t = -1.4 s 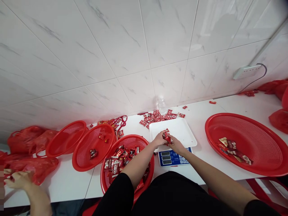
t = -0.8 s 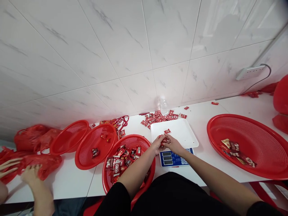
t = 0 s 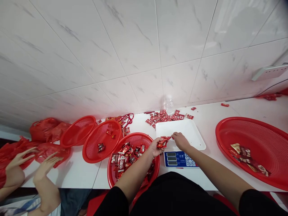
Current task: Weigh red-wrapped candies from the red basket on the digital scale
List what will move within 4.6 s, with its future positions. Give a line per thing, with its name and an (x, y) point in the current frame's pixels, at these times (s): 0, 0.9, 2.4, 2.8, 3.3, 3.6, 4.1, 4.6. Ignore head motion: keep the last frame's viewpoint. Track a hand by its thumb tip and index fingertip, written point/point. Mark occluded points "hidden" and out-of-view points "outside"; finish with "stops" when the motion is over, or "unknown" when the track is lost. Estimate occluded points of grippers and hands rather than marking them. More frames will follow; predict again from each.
handful of red-wrapped candies: (162, 143) (168, 144) (154, 142) (129, 146) (120, 154) (106, 146) (82, 133) (82, 133)
left hand: (163, 139)/(165, 138) (167, 139)/(171, 139) (149, 138)/(155, 135) (123, 144)/(127, 137) (108, 152)/(118, 146) unknown
right hand: (175, 140)/(170, 137) (175, 137)/(174, 135) (179, 153)/(180, 140) (182, 158)/(182, 148) (174, 161)/(175, 151) (175, 163)/(176, 154) (175, 162)/(175, 152) (176, 160)/(176, 151)

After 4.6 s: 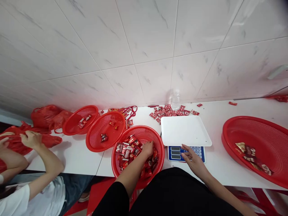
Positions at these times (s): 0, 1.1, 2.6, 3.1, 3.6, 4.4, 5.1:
small bunch of red candies: hidden hidden hidden hidden hidden (160, 144) (179, 128)
left hand: (157, 149)/(155, 145) (154, 138)/(153, 138) (150, 148)/(147, 144) (161, 152)/(160, 149) (120, 141)/(113, 126) (157, 143)/(155, 136) (185, 131)/(175, 122)
right hand: (183, 153)/(182, 145) (186, 153)/(183, 146) (181, 147)/(180, 139) (183, 149)/(181, 141) (184, 149)/(182, 142) (196, 149)/(192, 141) (210, 153)/(204, 145)

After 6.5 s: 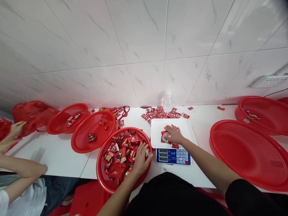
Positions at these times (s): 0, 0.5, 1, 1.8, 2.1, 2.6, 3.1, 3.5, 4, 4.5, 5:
square red candy with white emblem: (176, 145) (176, 145) (176, 145) (176, 145) (176, 145) (181, 133) (204, 142) (227, 151) (223, 151) stops
small orange candy: (175, 128) (174, 129) (174, 129) (174, 129) (174, 129) (177, 138) hidden hidden hidden hidden hidden
small bunch of red candies: (165, 137) (164, 138) (167, 132) (210, 151) (233, 161) stops
long pink candy packet: hidden hidden hidden hidden hidden (141, 163) (130, 157) (160, 141) (164, 149) stops
left hand: (150, 155)/(149, 145) (150, 156)/(149, 147) (150, 156)/(149, 147) (149, 154)/(149, 146) (150, 155)/(149, 147) (148, 158)/(150, 151) (142, 144)/(143, 145) (157, 133)/(155, 130) (148, 157)/(150, 151) (147, 161)/(149, 156) (142, 151)/(142, 139)
right hand: (163, 136)/(164, 128) (163, 141)/(164, 133) (167, 134)/(167, 130) (217, 141)/(227, 137) (174, 138)/(178, 129) (175, 136)/(175, 134) unknown

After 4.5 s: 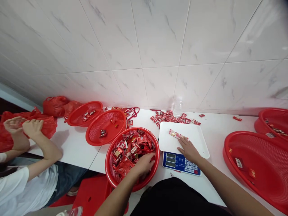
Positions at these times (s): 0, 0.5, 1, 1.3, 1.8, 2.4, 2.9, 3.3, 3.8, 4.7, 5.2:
long pink candy packet: (178, 136) (178, 136) (178, 136) (178, 136) (178, 136) (178, 136) (178, 136) (178, 136) (178, 136) (188, 135) (187, 136)
red patterned candy packet: hidden hidden hidden (156, 130) (170, 131) (171, 132) (171, 132) (171, 132) (171, 132) (172, 128) (177, 132)
oblong red candy packet: hidden hidden hidden hidden hidden hidden hidden hidden (167, 140) (175, 143) (176, 145)
left hand: (154, 160)/(157, 156) (149, 150)/(150, 139) (146, 137)/(144, 137) (154, 131)/(153, 134) (171, 132)/(170, 132) (151, 146)/(150, 138) (149, 145)/(150, 139) (149, 142)/(150, 140) (169, 142)/(167, 133) (175, 138)/(173, 129) (179, 142)/(177, 136)
right hand: (178, 147)/(178, 140) (184, 153)/(183, 145) (187, 157)/(186, 150) (186, 157)/(185, 150) (184, 155)/(183, 148) (181, 158)/(180, 150) (183, 165)/(181, 155) (184, 163)/(181, 154) (183, 163)/(180, 153) (188, 148)/(185, 141) (188, 149)/(185, 142)

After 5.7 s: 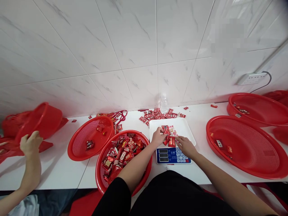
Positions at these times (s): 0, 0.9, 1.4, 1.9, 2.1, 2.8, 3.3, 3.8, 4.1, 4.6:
oblong red candy packet: (166, 140) (160, 135) stops
red candy with round white logo: hidden hidden hidden hidden (137, 141) (164, 141) stops
left hand: (165, 134)/(163, 133) (137, 143)/(137, 138) (140, 147)/(142, 148) (138, 146)/(139, 148) (137, 142)/(138, 144) (164, 143)/(161, 133) (168, 144)/(164, 132) (156, 153)/(152, 141) stops

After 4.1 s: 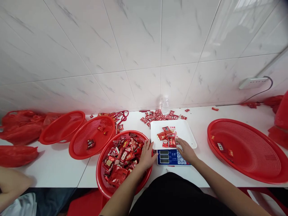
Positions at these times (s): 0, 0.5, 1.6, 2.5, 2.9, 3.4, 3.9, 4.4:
small clear wrapper scrap: hidden (167, 172) hidden (192, 165) (197, 174) (192, 176) (170, 174) (170, 174)
left hand: (156, 154)/(153, 142) (155, 153)/(154, 143) (154, 153)/(155, 146) (154, 153)/(156, 146) (154, 153)/(156, 146) (154, 153)/(156, 147) stops
right hand: (178, 147)/(176, 139) (180, 162)/(179, 152) (181, 176)/(175, 174) (194, 174)/(191, 174) (200, 180)/(197, 181) (193, 181)/(189, 181) (188, 188)/(186, 188) (180, 182)/(170, 167)

